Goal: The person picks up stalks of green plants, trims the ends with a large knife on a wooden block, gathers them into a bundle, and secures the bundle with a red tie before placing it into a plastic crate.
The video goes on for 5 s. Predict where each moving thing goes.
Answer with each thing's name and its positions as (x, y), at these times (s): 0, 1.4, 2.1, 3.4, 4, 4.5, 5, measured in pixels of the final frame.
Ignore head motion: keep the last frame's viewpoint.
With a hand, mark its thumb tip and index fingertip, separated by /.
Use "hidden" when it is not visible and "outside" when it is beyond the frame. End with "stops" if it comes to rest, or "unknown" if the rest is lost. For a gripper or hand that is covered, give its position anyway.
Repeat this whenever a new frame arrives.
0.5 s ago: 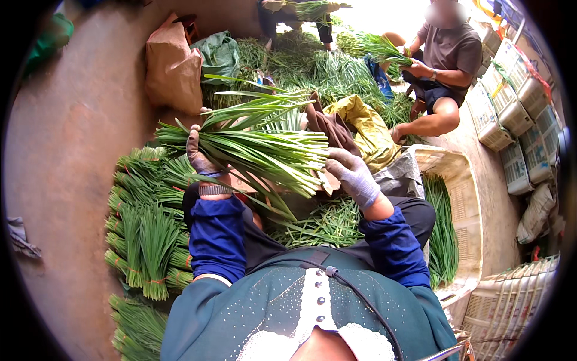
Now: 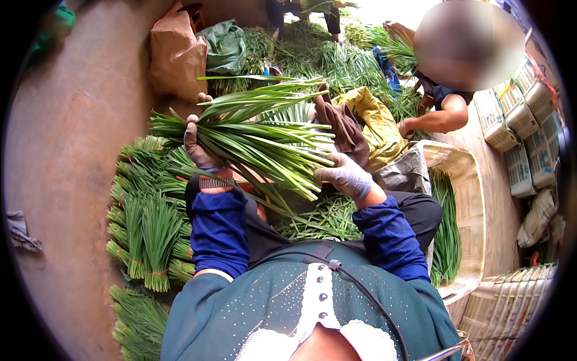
bunch of long green leafy stalks: (243, 137) (245, 138) (241, 138) (245, 139) (286, 121) (361, 113) (316, 138)
left hand: (194, 126)/(193, 120) (188, 130)/(186, 120) (189, 130)/(187, 125) (204, 128)/(201, 123) (292, 106)/(291, 90) (384, 112)/(379, 99) (306, 110)/(306, 100)
right hand: (316, 172)/(305, 153) (306, 178)/(300, 174) (321, 190)/(317, 182) (310, 185)/(304, 179) (348, 168)/(373, 116) (330, 145)/(330, 115) (343, 135)/(327, 120)

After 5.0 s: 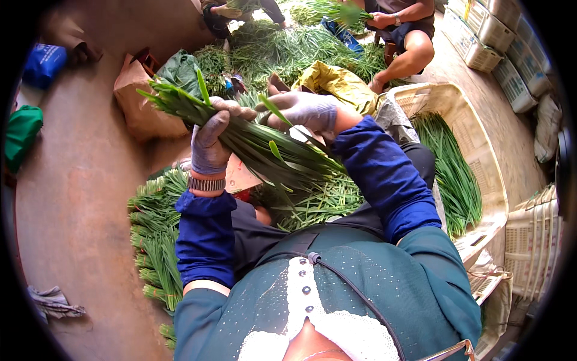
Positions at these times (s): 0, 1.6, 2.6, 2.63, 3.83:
bunch of long green leafy stalks: (245, 135) (231, 154) (229, 156) (229, 157) (234, 151)
left hand: (225, 116)/(222, 107) (183, 144)/(189, 138) (179, 152)/(184, 150) (179, 152)/(184, 150) (186, 146)/(190, 145)
right hand: (276, 120)/(263, 112) (291, 143)/(289, 137) (312, 134)/(311, 132) (309, 131)/(309, 129) (290, 133)/(288, 129)

